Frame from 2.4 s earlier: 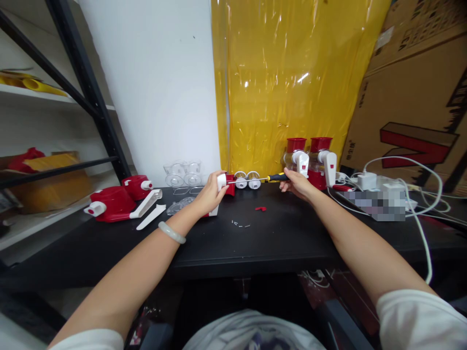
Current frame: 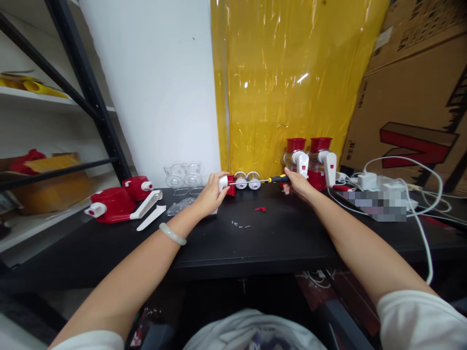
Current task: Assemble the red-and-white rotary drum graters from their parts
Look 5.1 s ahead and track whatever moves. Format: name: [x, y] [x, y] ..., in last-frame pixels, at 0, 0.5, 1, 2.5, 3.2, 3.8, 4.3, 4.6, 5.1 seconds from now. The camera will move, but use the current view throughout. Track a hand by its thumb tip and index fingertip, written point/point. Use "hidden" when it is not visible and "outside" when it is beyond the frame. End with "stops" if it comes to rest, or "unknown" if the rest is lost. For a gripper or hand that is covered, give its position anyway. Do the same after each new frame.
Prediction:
right hand: [284, 169]/[282, 178] [281, 172]/[282, 173] [283, 168]/[282, 179] [281, 172]/[282, 171] [281, 170]/[282, 181] [280, 174]/[280, 173] [280, 171]/[280, 179] [281, 169]/[281, 176] [279, 177]/[279, 175]

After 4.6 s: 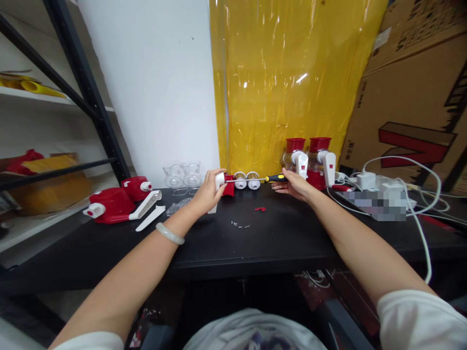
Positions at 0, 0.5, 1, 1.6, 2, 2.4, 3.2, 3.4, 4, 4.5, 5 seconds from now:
right hand: [280, 169]/[281, 176] [278, 177]/[279, 175] [278, 175]/[280, 181] [275, 181]/[278, 175] [276, 181]/[277, 180] [276, 179]/[279, 183] [273, 186]/[274, 180] [273, 186]/[272, 181] [274, 186]/[274, 187] [275, 185]/[277, 191] [276, 184]/[276, 191]

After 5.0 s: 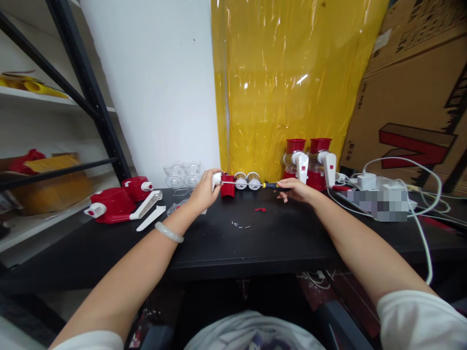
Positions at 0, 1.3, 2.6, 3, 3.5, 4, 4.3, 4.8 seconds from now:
white crank handle with red grip: [214, 188] [212, 190] [210, 188] [218, 196] stops
left hand: [220, 185]/[220, 172] [222, 185]/[219, 174] [223, 180]/[216, 164] [230, 190]/[231, 179] [233, 195]/[236, 177] [232, 197]/[236, 177] [233, 195]/[235, 177] [230, 190]/[230, 181]
right hand: [276, 184]/[276, 192] [267, 195]/[273, 189] [275, 191]/[280, 192] [274, 194]/[277, 195] stops

